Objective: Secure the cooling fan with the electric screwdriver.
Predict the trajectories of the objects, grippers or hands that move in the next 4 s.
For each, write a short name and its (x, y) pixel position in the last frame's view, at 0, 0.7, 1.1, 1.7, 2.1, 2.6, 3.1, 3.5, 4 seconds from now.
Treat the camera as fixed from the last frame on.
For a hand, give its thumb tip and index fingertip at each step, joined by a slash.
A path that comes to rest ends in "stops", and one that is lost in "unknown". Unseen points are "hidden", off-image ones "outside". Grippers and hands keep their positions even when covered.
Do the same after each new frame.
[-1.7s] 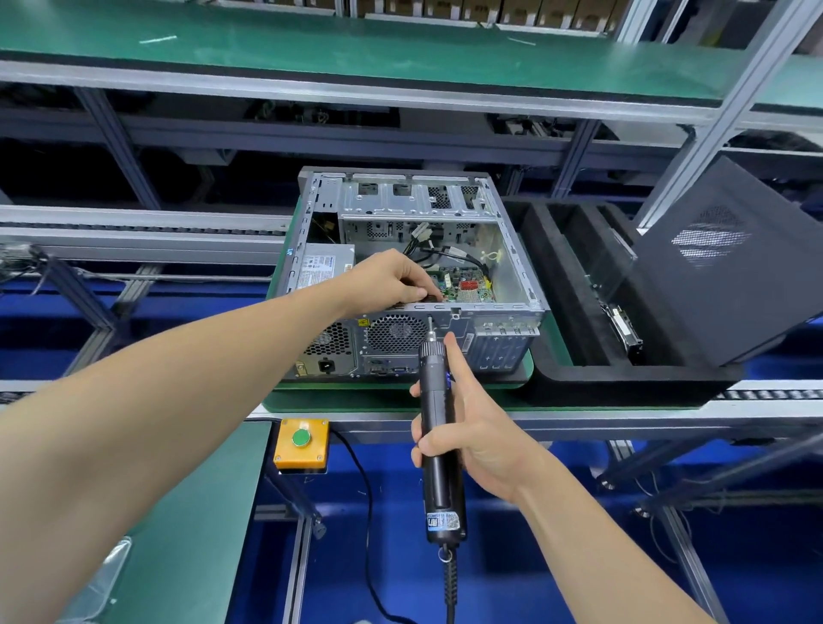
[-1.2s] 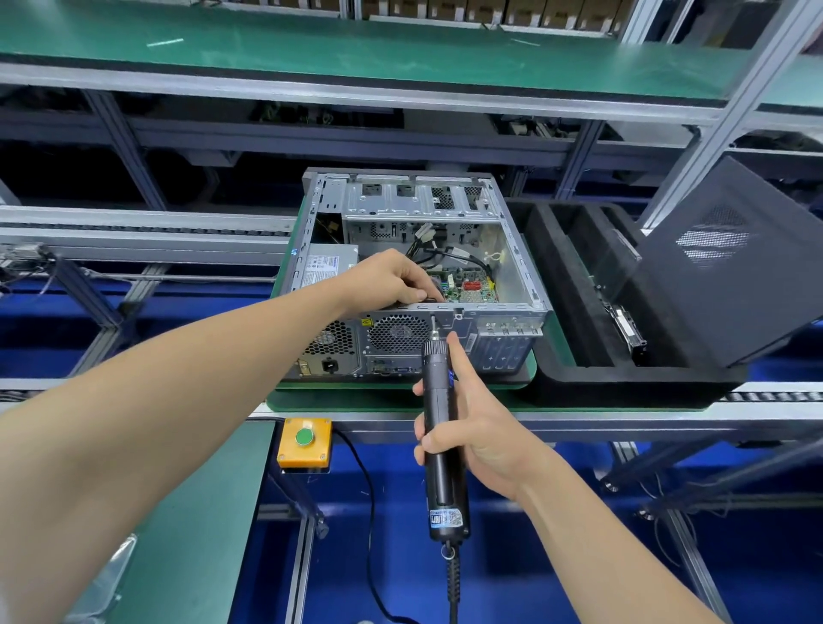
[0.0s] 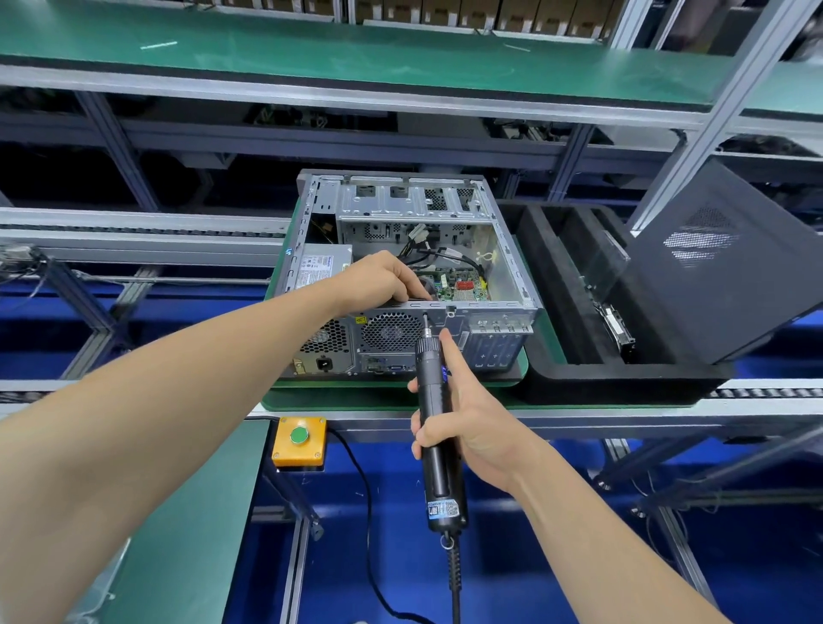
black square case fan: hidden (418, 297) (414, 296) hidden hidden hidden (407, 298) (399, 294) (398, 295)
left hand: (397, 298)/(428, 303) (396, 299)/(429, 297) (396, 292)/(431, 292) (422, 301)/(428, 312) (427, 299)/(430, 309) (419, 302)/(425, 306) (404, 297)/(429, 296) (404, 297)/(423, 288) (397, 292)/(421, 291)
right hand: (415, 444)/(432, 326) (416, 447)/(433, 326) (414, 440)/(433, 325) (417, 331)/(405, 346) (424, 319)/(404, 346) (423, 316)/(403, 338) (422, 319)/(418, 343) (419, 334)/(414, 359) (430, 334)/(424, 360)

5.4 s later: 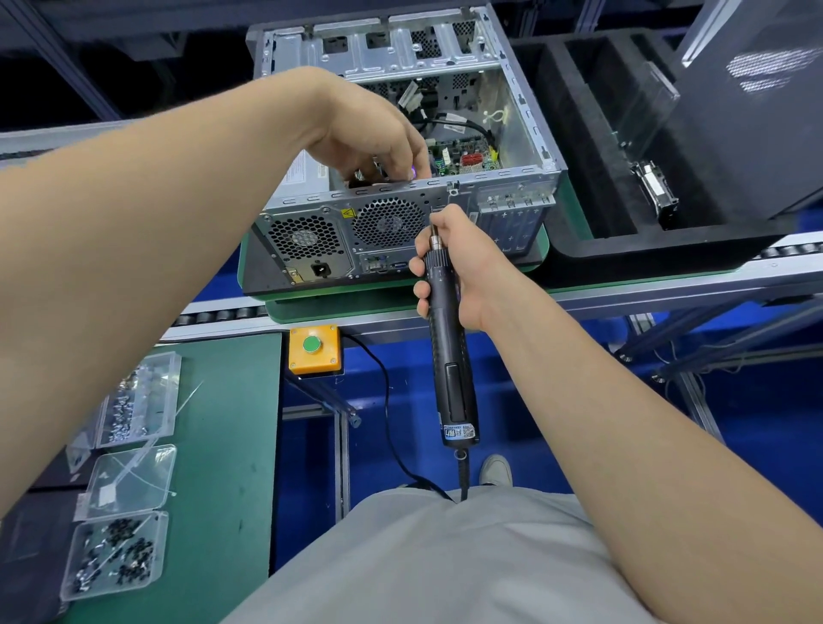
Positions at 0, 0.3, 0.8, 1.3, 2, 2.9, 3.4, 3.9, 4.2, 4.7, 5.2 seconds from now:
black electric screwdriver: (449, 338) (451, 340) (449, 342) (450, 340) (448, 335) (446, 321) (428, 320) (446, 320) (443, 314) (459, 314) (450, 313)
left hand: (399, 182)/(417, 193) (399, 181)/(429, 189) (392, 181)/(425, 192) (391, 186)/(418, 189) (396, 190)/(423, 193) (408, 182)/(427, 189) (414, 191)/(421, 193) (423, 202)/(419, 195) (425, 207)/(422, 199) (393, 211)/(421, 200) (392, 210)/(423, 198)
right hand: (428, 225)/(424, 253) (430, 226)/(426, 256) (428, 227)/(424, 258) (428, 226)/(423, 254) (423, 220)/(419, 250) (422, 202)/(410, 226) (410, 242)/(393, 233) (419, 230)/(404, 242) (412, 246)/(397, 247) (427, 297)/(415, 260) (416, 312)/(437, 226)

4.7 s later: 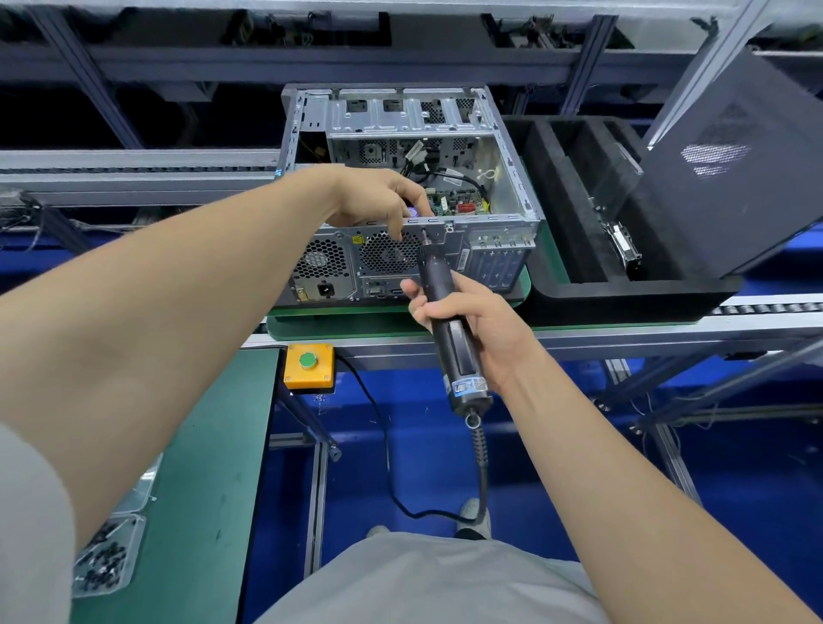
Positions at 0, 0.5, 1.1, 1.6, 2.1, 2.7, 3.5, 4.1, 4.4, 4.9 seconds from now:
left hand: (397, 241)/(422, 233) (396, 240)/(423, 232) (409, 224)/(417, 230) (410, 207)/(419, 231) (419, 216)/(417, 225) (417, 206)/(420, 228) (419, 209)/(421, 228) (396, 218)/(418, 228) stops
right hand: (423, 311)/(415, 280) (413, 321)/(434, 254) (416, 336)/(434, 251) (418, 337)/(435, 250) (418, 338)/(435, 251) (420, 341)/(435, 251) (419, 344)/(433, 252) (413, 351)/(434, 252) stops

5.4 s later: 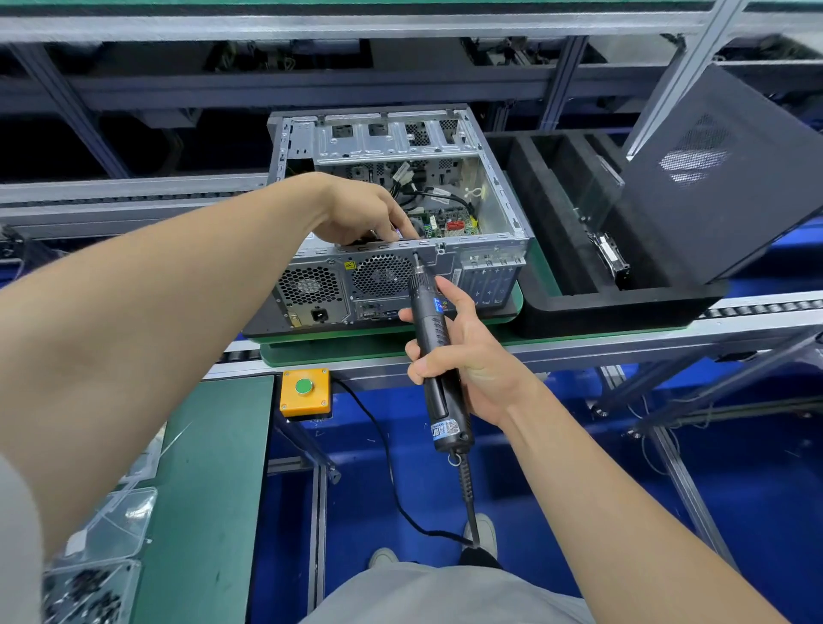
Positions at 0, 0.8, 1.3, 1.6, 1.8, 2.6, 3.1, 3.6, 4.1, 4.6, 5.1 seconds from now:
left hand: (387, 242)/(409, 250) (384, 232)/(414, 235) (385, 232)/(406, 238) (376, 228)/(403, 229) (376, 236)/(404, 238) (384, 249)/(412, 252) (385, 249)/(410, 253) (383, 245)/(410, 250) (387, 242)/(412, 239) (383, 242)/(406, 244) (382, 242)/(405, 246)
right hand: (414, 376)/(425, 277) (413, 372)/(426, 276) (415, 370)/(428, 275) (415, 371)/(427, 277) (415, 371)/(427, 277) (414, 372)/(426, 275) (410, 374)/(426, 276) (410, 374)/(426, 279) (411, 375)/(426, 279) (412, 373)/(427, 276) (405, 353)/(427, 278)

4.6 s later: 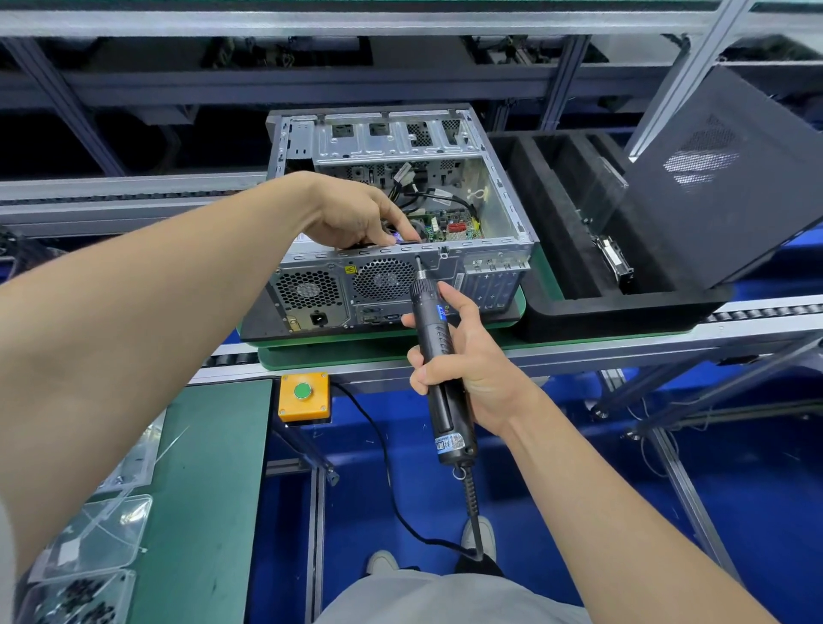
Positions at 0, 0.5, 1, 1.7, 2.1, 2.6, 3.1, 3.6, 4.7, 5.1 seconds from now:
black electric screwdriver: (438, 363) (443, 363) (442, 364) (442, 365) (441, 367) (446, 372) (447, 379) (446, 377) (471, 407) (493, 409)
left hand: (385, 245)/(409, 248) (383, 246)/(407, 250) (377, 233)/(415, 238) (389, 237)/(415, 246) (384, 237)/(414, 249) (382, 248)/(411, 258) (384, 250)/(412, 262) (413, 251)/(429, 239) (426, 260)/(419, 242) (454, 239)/(441, 230)
right hand: (415, 383)/(430, 282) (408, 362)/(430, 284) (410, 358)/(432, 283) (413, 360)/(431, 284) (414, 363)/(431, 284) (418, 373)/(433, 290) (420, 379)/(435, 292) (421, 380)/(440, 296) (450, 395)/(470, 325) (472, 375)/(495, 329)

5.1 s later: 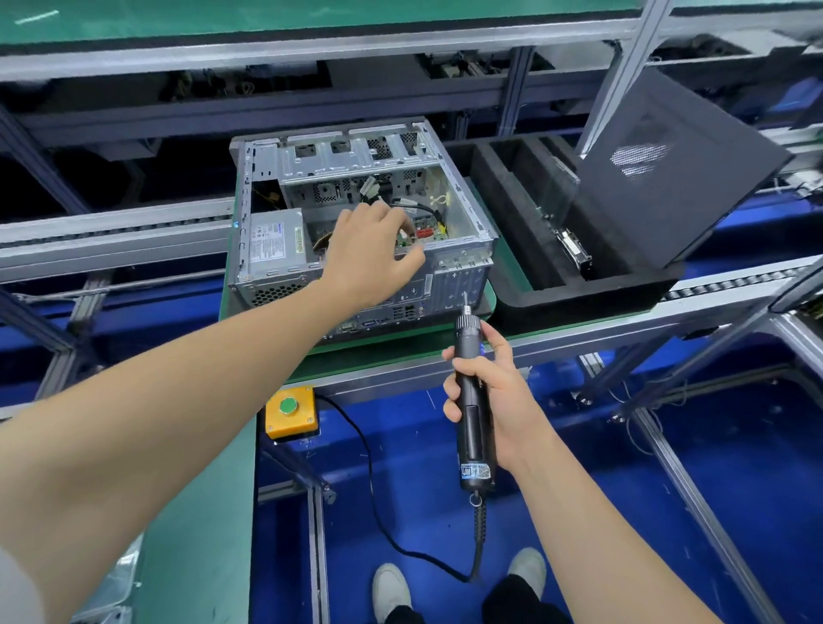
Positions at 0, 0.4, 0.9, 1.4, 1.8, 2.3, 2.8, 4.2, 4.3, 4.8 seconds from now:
black electric screwdriver: (472, 396) (571, 344) (601, 288) (571, 248) (565, 236) (571, 234) (578, 239) (587, 208) (588, 210) (591, 224)
small metal screw: hidden hidden hidden hidden hidden hidden hidden (559, 142) (561, 144) (561, 164)
left hand: (419, 241)/(407, 234) (529, 228)/(534, 222) (509, 235)/(522, 233) (492, 240)/(501, 239) (503, 281)/(502, 280) (504, 272)/(507, 276) (496, 258)/(492, 256) (514, 157)/(515, 154) (515, 160)/(516, 157) (504, 214)/(509, 205)
right hand: (449, 366)/(466, 321) (556, 304)/(559, 284) (586, 250)/(593, 239) (552, 229)/(559, 207) (545, 220)/(548, 201) (551, 219)/(553, 198) (559, 220)/(555, 204) (571, 188)/(562, 165) (575, 190)/(564, 168) (574, 208)/(567, 183)

